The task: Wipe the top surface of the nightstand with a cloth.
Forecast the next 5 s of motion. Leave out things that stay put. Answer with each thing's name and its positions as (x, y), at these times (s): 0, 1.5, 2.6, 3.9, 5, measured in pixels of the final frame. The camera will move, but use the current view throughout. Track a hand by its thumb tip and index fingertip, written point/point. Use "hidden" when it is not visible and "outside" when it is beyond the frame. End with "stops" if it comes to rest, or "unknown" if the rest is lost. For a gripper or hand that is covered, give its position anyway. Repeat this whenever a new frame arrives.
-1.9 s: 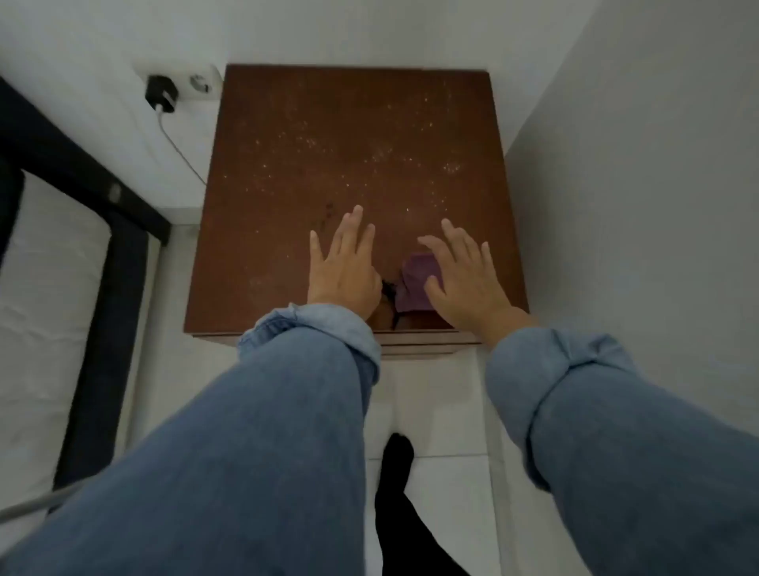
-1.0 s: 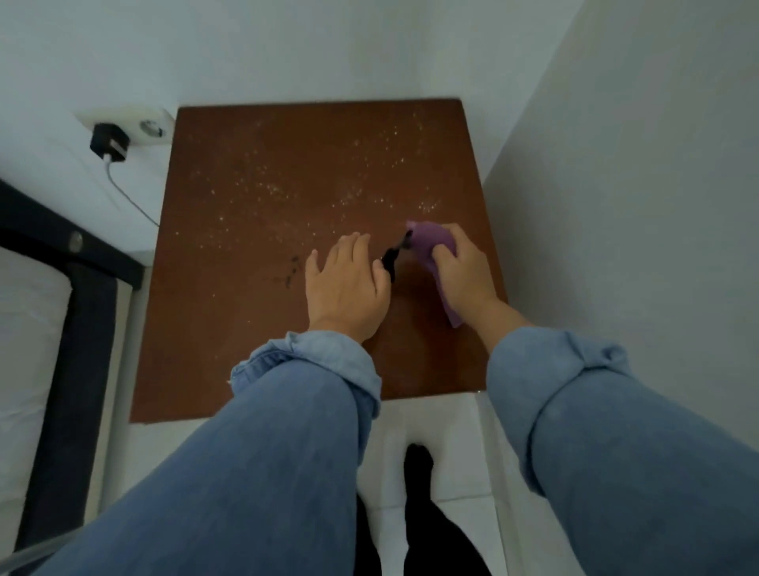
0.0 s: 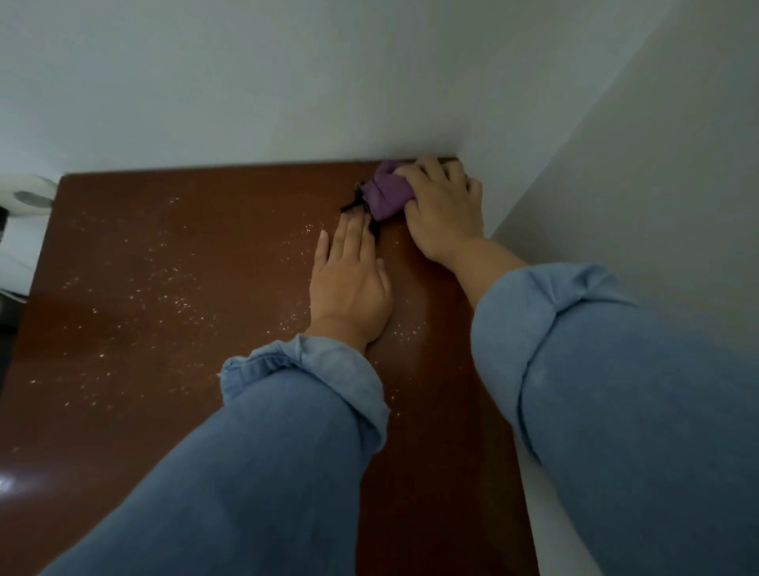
purple cloth with black ribbon: (393, 191) (436, 525) outside (337, 312) (343, 548)
left hand: (377, 255)/(363, 212) (359, 438)/(343, 376) (323, 526)/(314, 446) (300, 353)/(291, 295) (265, 550)/(257, 480)
right hand: (409, 200)/(398, 169) (456, 530)/(435, 482) outside (361, 321)/(343, 286) (371, 542)/(343, 500)

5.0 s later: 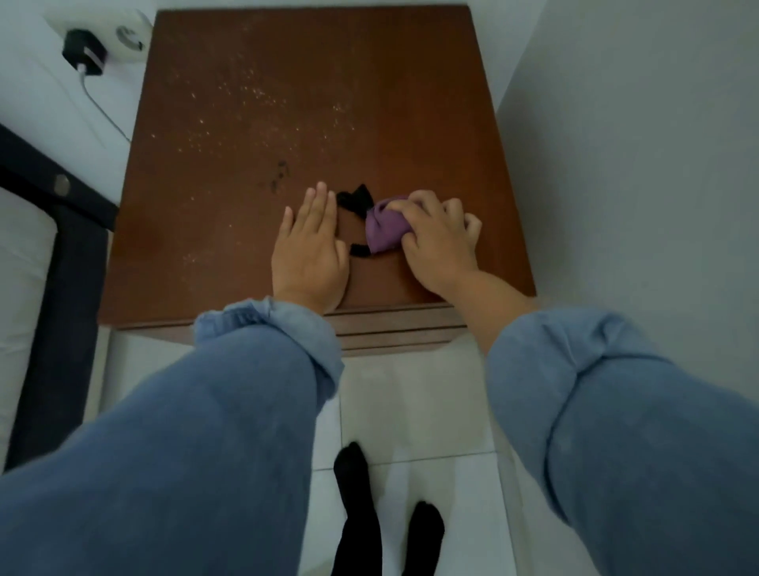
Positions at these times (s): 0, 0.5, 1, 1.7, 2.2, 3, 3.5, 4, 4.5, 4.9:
purple cloth with black ribbon: (390, 224) (417, 328) (390, 148) (320, 10) (313, 115) (313, 147) (307, 262) (335, 320) (317, 156) (287, 14)
left hand: (332, 237)/(327, 187) (325, 259)/(316, 207) (299, 176)/(288, 132) (285, 122)/(280, 87) (286, 126)/(278, 89) (258, 251)/(261, 204) (255, 251)/(253, 202) (245, 270)/(239, 228) (237, 189)/(222, 152) (224, 128)/(212, 94)
right hand: (408, 229)/(388, 206) (432, 328)/(409, 304) (387, 127)/(378, 141) (335, 12)/outside (329, 123)/(314, 104) (331, 152)/(314, 133) (329, 266)/(306, 242) (340, 317)/(321, 302) (311, 135)/(306, 152) (293, 10)/outside

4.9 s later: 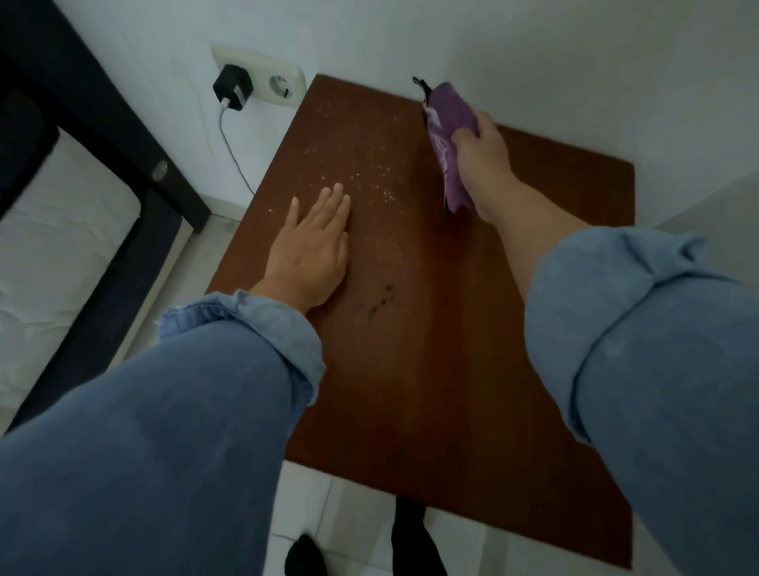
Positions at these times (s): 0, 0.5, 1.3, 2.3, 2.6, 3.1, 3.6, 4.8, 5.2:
purple cloth with black ribbon: (449, 133) (408, 109) (364, 238) (329, 354) (324, 373) (314, 460) (355, 262) (327, 159) (331, 160)
left hand: (345, 228)/(345, 188) (335, 220)/(340, 182) (321, 245)/(327, 201) (247, 395)/(269, 341) (234, 418)/(251, 366) (234, 422)/(255, 365) (260, 303)/(267, 259) (303, 203)/(309, 167) (265, 250)/(279, 203)
right hand: (459, 135)/(457, 110) (421, 114)/(416, 86) (377, 252)/(367, 224) (340, 367)/(332, 333) (337, 386)/(327, 352) (320, 453)/(305, 438) (357, 243)/(346, 245) (338, 168)/(327, 147) (339, 166)/(329, 146)

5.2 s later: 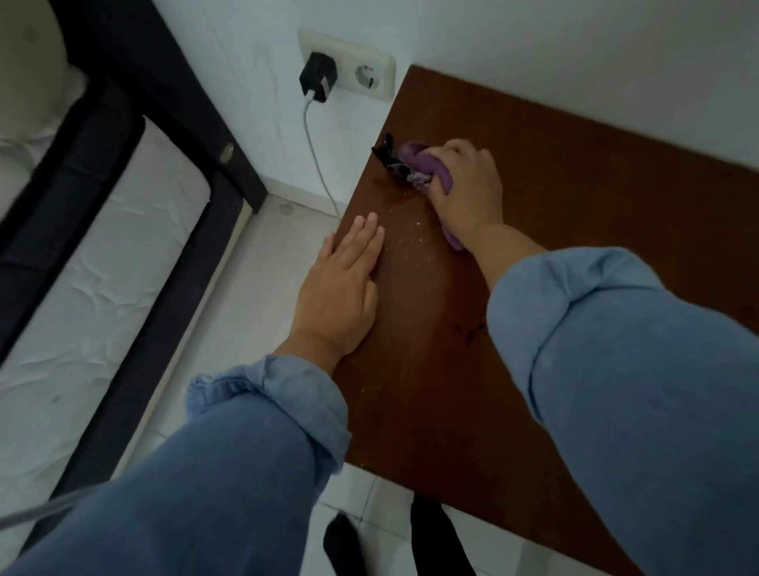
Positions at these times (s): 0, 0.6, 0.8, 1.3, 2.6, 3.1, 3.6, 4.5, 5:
purple cloth with black ribbon: (427, 170) (380, 296) (383, 302) (369, 331) (436, 90) (413, 89) (381, 175) (324, 302) (320, 293)
left hand: (367, 274)/(380, 221) (356, 311)/(364, 275) (339, 329)/(352, 285) (295, 394)/(303, 344) (361, 211)/(352, 171) (364, 210)/(357, 177) (350, 226)/(345, 195) (281, 386)/(290, 347) (307, 432)/(278, 372)
right hand: (436, 177)/(425, 154) (387, 314)/(385, 285) (389, 312)/(381, 280) (379, 342)/(365, 311) (440, 85)/(437, 54) (422, 92)/(410, 72) (387, 175)/(373, 156) (327, 309)/(314, 281) (327, 302)/(313, 276)

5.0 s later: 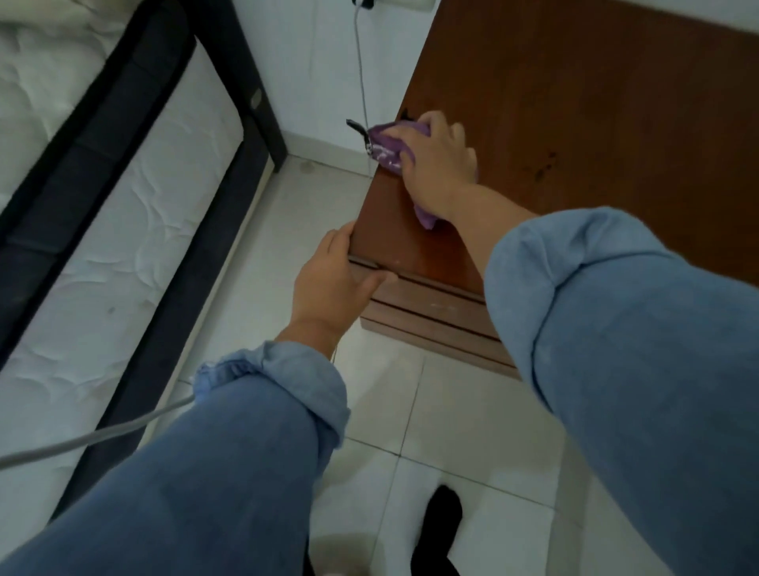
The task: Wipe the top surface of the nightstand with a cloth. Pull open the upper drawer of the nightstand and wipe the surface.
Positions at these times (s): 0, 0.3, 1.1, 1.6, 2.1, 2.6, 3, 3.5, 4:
purple cloth with black ribbon: (396, 145) (396, 151) (422, 323) (654, 399) (673, 396) (668, 440) (755, 498) (732, 438) (650, 419)
brown wooden drawer with keyhole: (477, 317) (477, 317) (477, 317) (477, 317) (523, 347) (517, 388) (522, 393) stops
left hand: (391, 271)/(360, 220) (393, 269)/(363, 228) (352, 288)/(362, 254) (421, 294)/(355, 244) (438, 286)/(340, 243) (422, 330)/(328, 285) (553, 415)/(566, 358) (598, 465)/(621, 398) (501, 419)/(517, 354)
right hand: (404, 149)/(388, 130) (405, 154)/(388, 134) (441, 320)/(417, 292) (664, 402)/(746, 402) (686, 399)/outside (685, 444)/(755, 436) outside (731, 458)/(740, 418) (639, 436)/(643, 398)

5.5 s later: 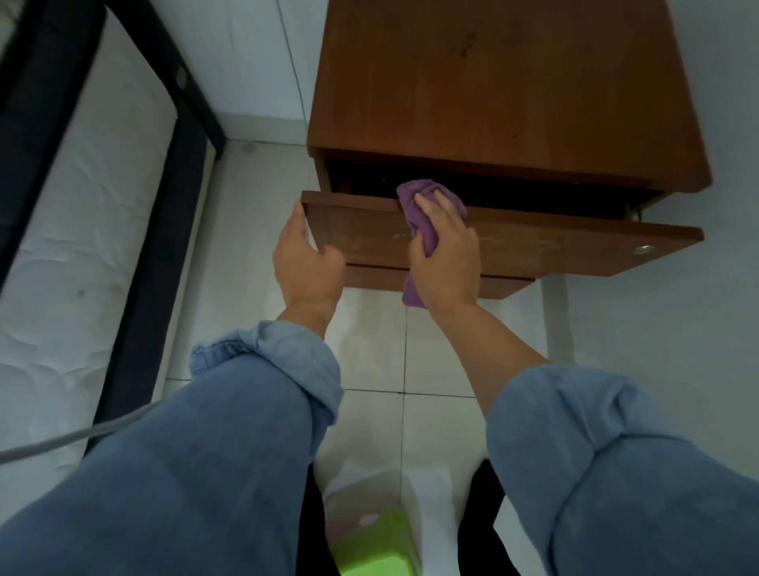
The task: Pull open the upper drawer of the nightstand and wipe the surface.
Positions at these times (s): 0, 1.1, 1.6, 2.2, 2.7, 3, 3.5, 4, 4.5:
purple cloth with black ribbon: (426, 210) (469, 218) (339, 207) (455, 228) (443, 192) (443, 191) (438, 203) (357, 167) (371, 229)
brown wooden drawer with keyhole: (489, 241) (489, 241) (489, 241) (488, 239) (494, 195) stops
left hand: (325, 247)/(299, 200) (354, 285)/(325, 223) (361, 278)/(341, 230) (370, 282)/(344, 219) (380, 224)/(346, 189) (385, 219)/(347, 187) (364, 242)/(348, 196) (345, 250)/(326, 204) (338, 242)/(317, 201)
right hand: (417, 233)/(421, 191) (478, 231)/(477, 193) (351, 220)/(335, 181) (465, 249)/(458, 219) (448, 208)/(440, 187) (445, 203)/(437, 184) (442, 222)/(434, 186) (366, 188)/(340, 153) (377, 243)/(353, 228)

